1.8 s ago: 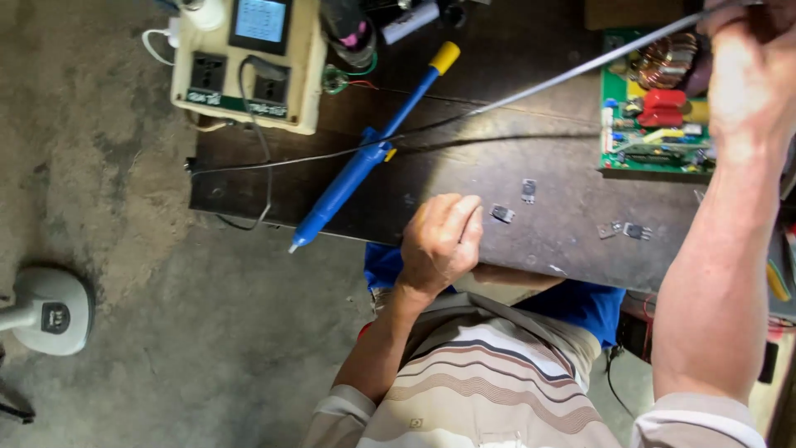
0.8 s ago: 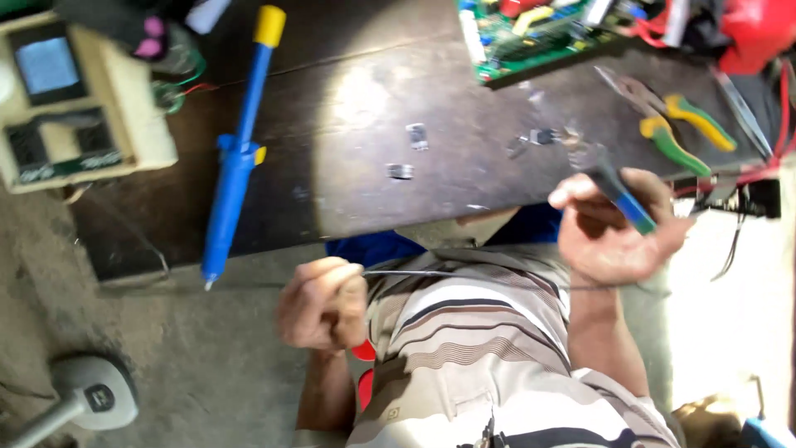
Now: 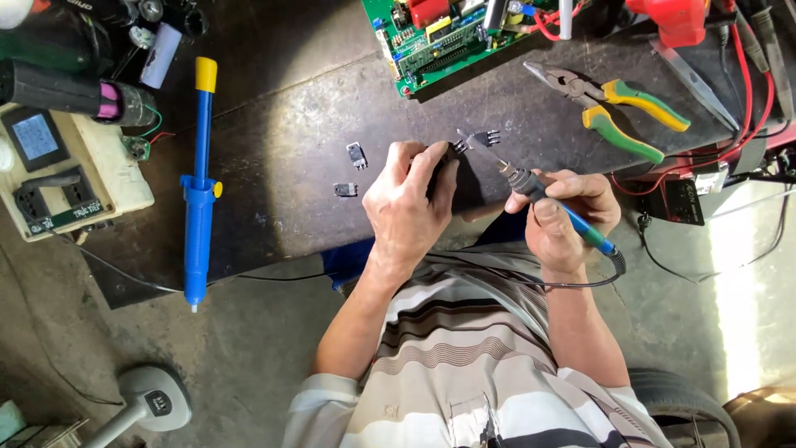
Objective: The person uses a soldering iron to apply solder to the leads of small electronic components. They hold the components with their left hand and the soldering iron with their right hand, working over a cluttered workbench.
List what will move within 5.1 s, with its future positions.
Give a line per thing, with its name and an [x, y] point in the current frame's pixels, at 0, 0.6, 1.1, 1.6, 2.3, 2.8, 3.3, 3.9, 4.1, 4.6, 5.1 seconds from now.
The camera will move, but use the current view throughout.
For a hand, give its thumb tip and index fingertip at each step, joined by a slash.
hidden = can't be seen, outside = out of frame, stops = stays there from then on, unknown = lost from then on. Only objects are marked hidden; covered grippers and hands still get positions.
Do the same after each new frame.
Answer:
blue and green soldering iron: [537, 193] [531, 176] [522, 176] [406, 52] outside outside [460, 64] [582, 204] [556, 209] [531, 213] [520, 215]
blue solder spool: hidden hidden outside [271, 122] [279, 144] stops
black three-lead transistor: [451, 151] [448, 173] [448, 173] [448, 173] [448, 173] [448, 173] [448, 173] [448, 173] [448, 168] [435, 166] [441, 159]
left hand: [452, 160]/[443, 147] [371, 134]/[363, 113] outside [261, 150]/[258, 129] [250, 179]/[239, 157] [251, 173]/[240, 152] [252, 165]/[238, 145] [412, 203]/[404, 189] [442, 178]/[435, 165] [424, 180]/[426, 162] [429, 173]/[429, 156]
right hand: [545, 201]/[555, 195] [540, 186]/[538, 179] [524, 181]/[524, 168] [376, 28]/[367, 32] outside outside unknown

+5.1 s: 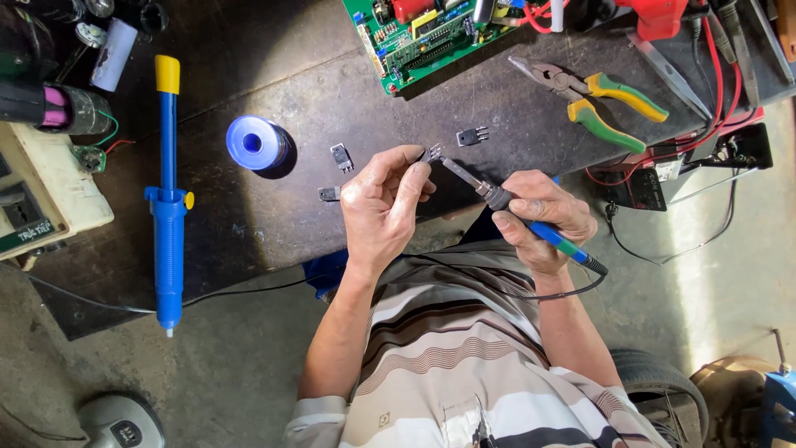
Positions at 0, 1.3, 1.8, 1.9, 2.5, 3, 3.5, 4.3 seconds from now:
right hand: [490, 215]/[508, 205] [494, 216]/[509, 204] [494, 215]/[508, 206] [488, 214]/[503, 207] [482, 214]/[494, 212] [485, 207]/[495, 208] [488, 213]/[499, 211] [484, 214]/[492, 213]

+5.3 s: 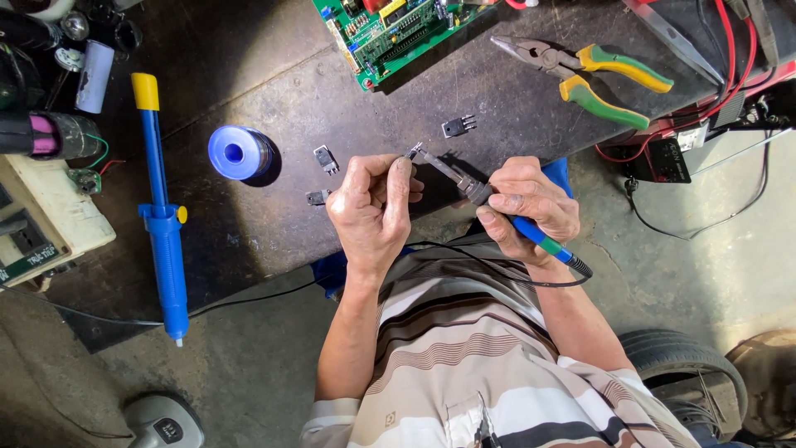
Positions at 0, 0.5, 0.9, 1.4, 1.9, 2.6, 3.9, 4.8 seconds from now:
blue and green soldering iron: [491, 202] [491, 201] [492, 199] [492, 222] [479, 229] [468, 236] [471, 227] [455, 235]
black three-lead transistor: [413, 153] [412, 152] [412, 152] [396, 157] [382, 175] stops
left hand: [399, 163]/[403, 164] [400, 163]/[402, 164] [402, 163]/[403, 166] [392, 170]/[389, 166] [381, 188]/[372, 187] [378, 184]/[371, 171] stops
right hand: [481, 209]/[489, 202] [482, 209]/[491, 202] [482, 207]/[490, 200] [481, 233]/[486, 226] [477, 244]/[463, 242] [466, 247]/[465, 247] [461, 234]/[461, 225] [447, 245]/[441, 240]

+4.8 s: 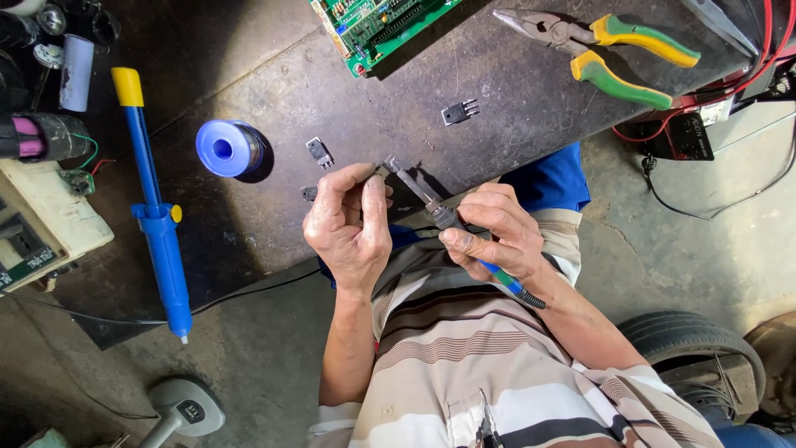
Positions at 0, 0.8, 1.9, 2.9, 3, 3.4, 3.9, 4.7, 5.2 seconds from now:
blue and green soldering iron: [458, 230] [460, 225] [478, 226] [471, 229] [475, 227] [463, 234] [459, 233] [466, 231] [460, 237]
right hand: [449, 240]/[442, 237] [449, 236]/[445, 230] [463, 236]/[466, 229] [456, 241]/[460, 234] [462, 239]/[467, 231] [452, 248]/[452, 241] [448, 246]/[448, 243] [455, 240]/[454, 236] [447, 248]/[448, 247]

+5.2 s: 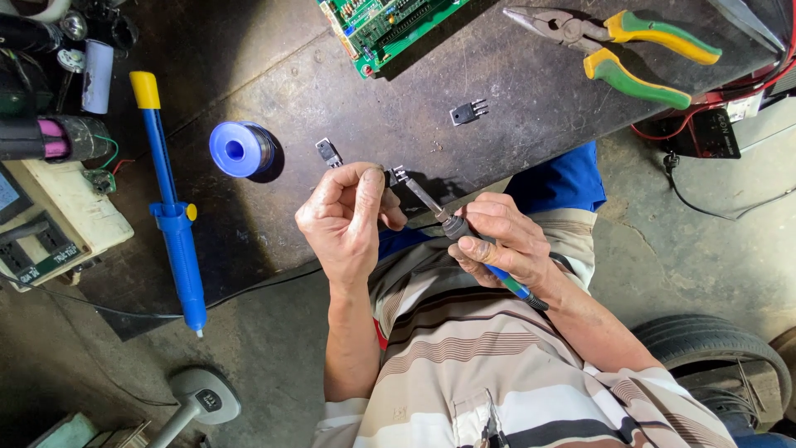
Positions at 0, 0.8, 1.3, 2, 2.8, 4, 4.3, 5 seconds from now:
blue and green soldering iron: [468, 238] [471, 237] [493, 229] [527, 230] [505, 238] [477, 234] stops
black three-lead transistor: [392, 177] [391, 170] [381, 162] [386, 156] [392, 150] stops
black three-lead transistor: [466, 113] [466, 113] [466, 113] [466, 113] [406, 183] stops
left hand: [377, 172]/[383, 177] [375, 173]/[380, 175] [369, 170]/[372, 163] [420, 135]/[423, 121] [405, 192]/[403, 182] [396, 192]/[394, 190] [400, 195]/[396, 190] [402, 197]/[396, 191]
right hand: [455, 248]/[455, 248] [460, 248]/[461, 246] [482, 240]/[485, 233] [511, 243]/[518, 233] [493, 251]/[498, 243] [467, 249]/[467, 239] stops

